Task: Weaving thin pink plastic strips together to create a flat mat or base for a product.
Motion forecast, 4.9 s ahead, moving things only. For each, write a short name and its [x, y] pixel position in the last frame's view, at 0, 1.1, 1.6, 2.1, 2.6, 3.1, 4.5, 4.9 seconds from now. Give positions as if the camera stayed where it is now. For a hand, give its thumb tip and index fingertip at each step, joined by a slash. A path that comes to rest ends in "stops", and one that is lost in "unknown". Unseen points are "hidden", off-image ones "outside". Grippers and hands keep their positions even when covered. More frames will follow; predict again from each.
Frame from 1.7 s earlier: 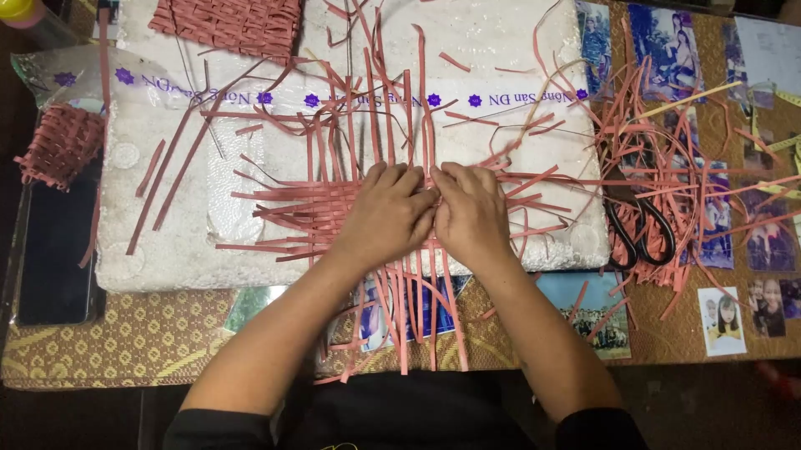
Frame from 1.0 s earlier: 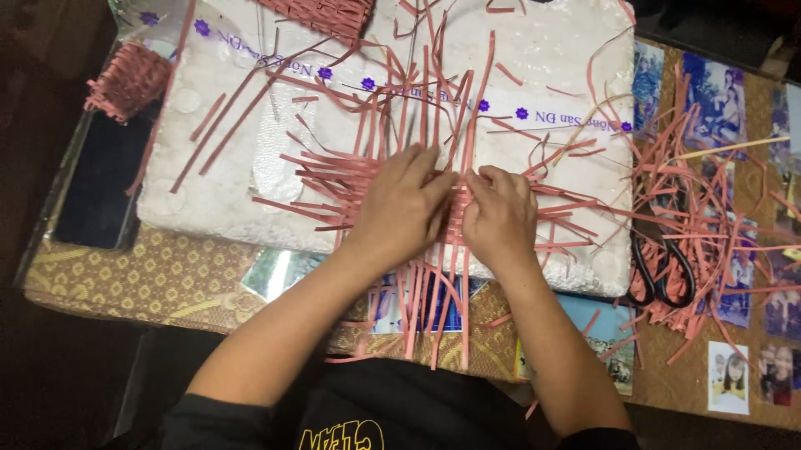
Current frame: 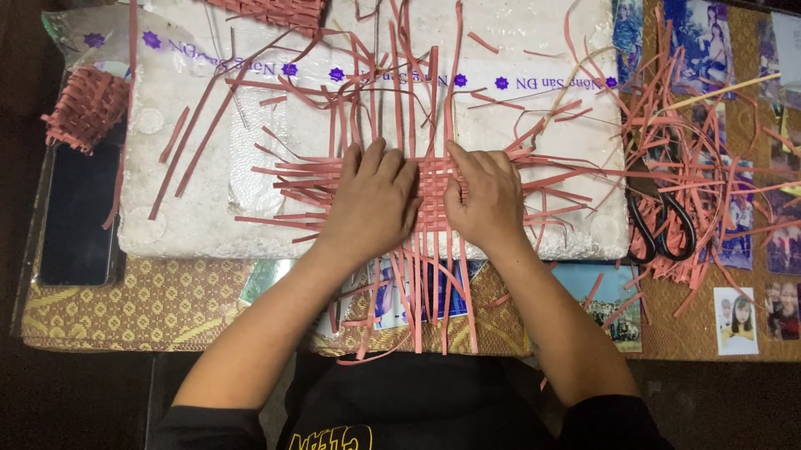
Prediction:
partly woven pink mat: [413, 194] [387, 192] stops
left hand: [421, 200]/[413, 165] [459, 201]/[458, 159] [457, 201]/[457, 161] [458, 202]/[457, 159] [456, 200]/[456, 160] [448, 207]/[451, 166] [450, 209]/[451, 169] [456, 207]/[458, 168]
right hand: [454, 181]/[448, 149] [793, 95]/[793, 71] [674, 132]/[679, 129] outside [753, 102]/[747, 95] [691, 137]/[694, 132] [781, 126]/[780, 114] [506, 80]/[515, 18]

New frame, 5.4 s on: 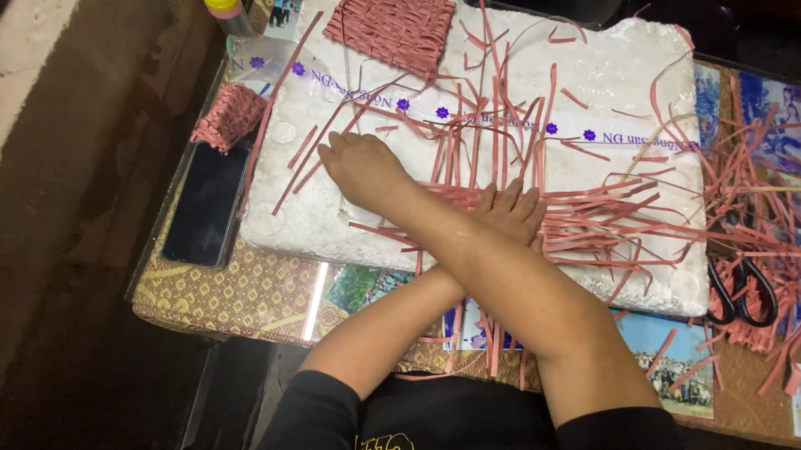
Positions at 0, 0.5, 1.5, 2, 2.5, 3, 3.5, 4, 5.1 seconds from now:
thin pink plastic strip: [338, 138] [318, 191] [581, 201] [580, 194] [578, 194] [576, 193] [563, 186] [549, 186] [554, 192]
partly woven pink mat: [482, 212] [482, 212] [482, 212] [482, 212] [482, 212] [482, 212] [482, 212] [508, 229] [500, 231]
left hand: [539, 241]/[542, 207] [538, 240]/[541, 207] [548, 244]/[543, 213] [543, 242]/[541, 212] [546, 243]/[542, 213] [546, 243]/[543, 213] [531, 217]/[533, 206] [547, 170]/[520, 164] [524, 184]/[532, 180]
right hand: [336, 165]/[334, 162] [317, 189]/[314, 194] [594, 209]/[585, 205] [595, 197]/[587, 197] [586, 194]/[572, 190] [588, 193]/[572, 189] [569, 190]/[559, 189] [562, 198]/[551, 192] [563, 192]/[552, 189]

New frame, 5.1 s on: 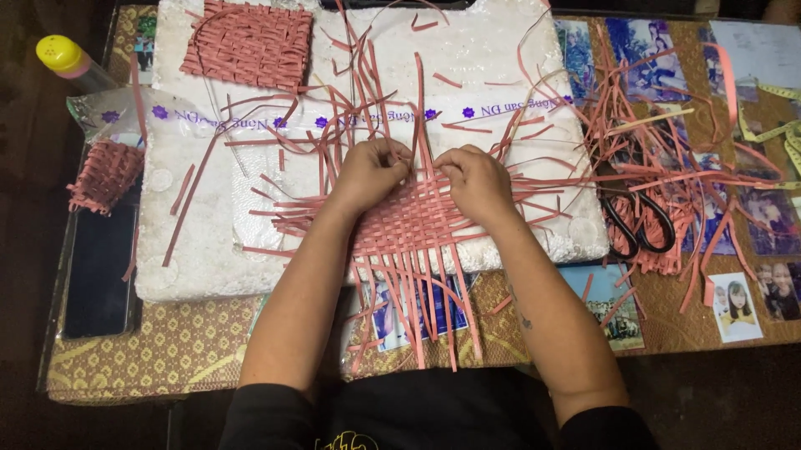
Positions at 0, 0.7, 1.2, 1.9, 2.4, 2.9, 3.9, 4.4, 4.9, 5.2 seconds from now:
thin pink plastic strip: [443, 170] [442, 172] [441, 170] [443, 170] [433, 170] [420, 174] [405, 182] stops
left hand: [407, 169]/[415, 164] [403, 172]/[411, 156] [406, 168]/[409, 145] [404, 170]/[408, 139] [403, 168]/[411, 150] [400, 179]/[410, 144] [389, 152]/[388, 162] [397, 155]/[389, 163] [403, 171]/[396, 175] [389, 173]/[389, 174]
right hand: [446, 169]/[436, 168] [439, 175]/[437, 169] [439, 174]/[436, 170] [447, 170]/[442, 167] [440, 172]/[430, 160] [417, 173]/[420, 170] [408, 180]/[407, 179] stops

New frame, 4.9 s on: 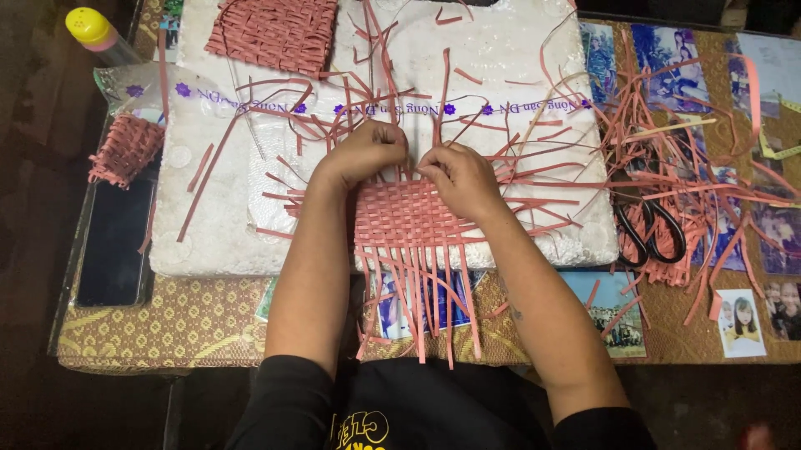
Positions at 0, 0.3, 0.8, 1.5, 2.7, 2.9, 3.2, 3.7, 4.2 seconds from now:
thin pink plastic strip: [423, 169] [420, 169] [419, 168] [416, 168] [388, 170] [389, 173] [393, 172] stops
partly woven pink mat: [400, 215] [398, 217] [399, 217] [399, 217] [380, 219] [381, 218] [390, 216] [395, 217] [389, 214]
left hand: [417, 160]/[410, 164] [403, 161]/[404, 162] [406, 162]/[405, 164] [392, 161]/[389, 155] [385, 174]/[384, 183] [382, 163]/[383, 173] [377, 162]/[374, 167] [380, 152]/[367, 164] [368, 144]/[359, 151]
right hand: [424, 170]/[421, 169] [424, 171]/[422, 170] [424, 171]/[422, 171] [424, 175]/[418, 161] [397, 173]/[392, 167] [399, 173]/[395, 171] [399, 171]/[396, 171] stops

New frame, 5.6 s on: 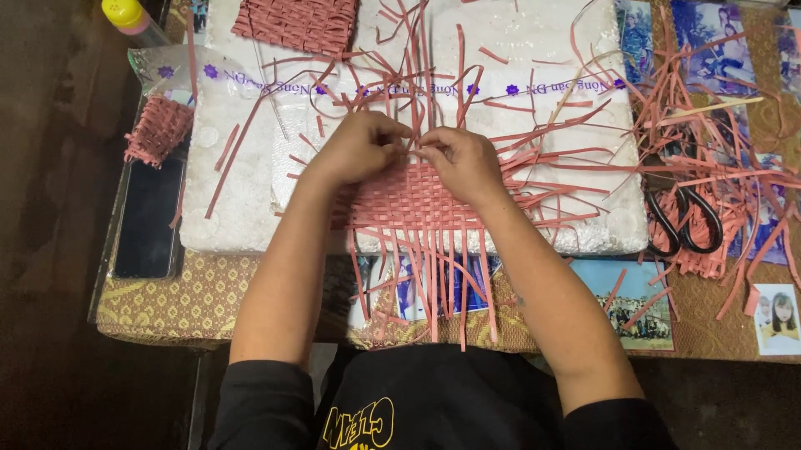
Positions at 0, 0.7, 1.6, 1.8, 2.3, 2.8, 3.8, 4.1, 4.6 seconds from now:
thin pink plastic strip: [414, 151] [418, 151] [414, 151] [416, 151] [416, 150] [414, 150] [398, 152] [379, 152] [387, 151]
left hand: [399, 155]/[414, 140] [389, 155]/[388, 147] [388, 159]/[388, 157] [396, 158]/[388, 151] [397, 157]/[398, 154] [393, 159]/[390, 159] [361, 160]/[368, 156] [364, 163]/[369, 159] [376, 150]/[367, 158]
right hand: [421, 153]/[419, 148] [429, 149]/[424, 139] [428, 147]/[418, 134] [429, 147]/[421, 132] [424, 152]/[419, 140] [420, 154]/[420, 143] [411, 155]/[409, 148] [391, 160]/[383, 152] [396, 150]/[390, 151]

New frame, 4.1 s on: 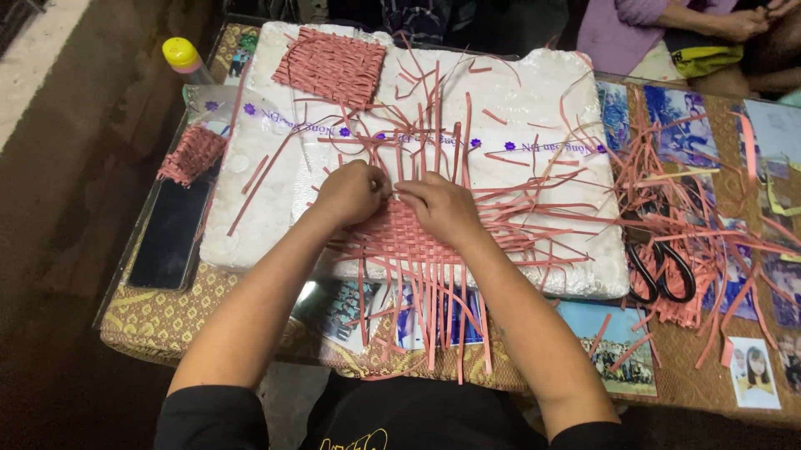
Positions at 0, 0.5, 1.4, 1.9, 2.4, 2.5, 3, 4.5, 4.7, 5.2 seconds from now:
thin pink plastic strip: [394, 189] [400, 188] [398, 184] [398, 186] [401, 187] [401, 186] [393, 186] [388, 183] [386, 183] [368, 182]
left hand: [380, 197]/[384, 194] [390, 187]/[381, 193] [379, 195]/[393, 191] [384, 190]/[390, 182] [388, 190]/[385, 190] [385, 190]/[383, 191] [359, 189]/[355, 194] [342, 150]/[343, 150] [346, 156]/[349, 158] [369, 175]/[375, 170]
right hand: [404, 196]/[397, 189] [408, 188]/[403, 189] [410, 186]/[410, 189] [409, 188]/[408, 189] [406, 192]/[412, 178] [405, 192]/[413, 177] [405, 194]/[412, 180] [404, 196]/[405, 186] [405, 194]/[405, 186] [371, 187]/[370, 184]

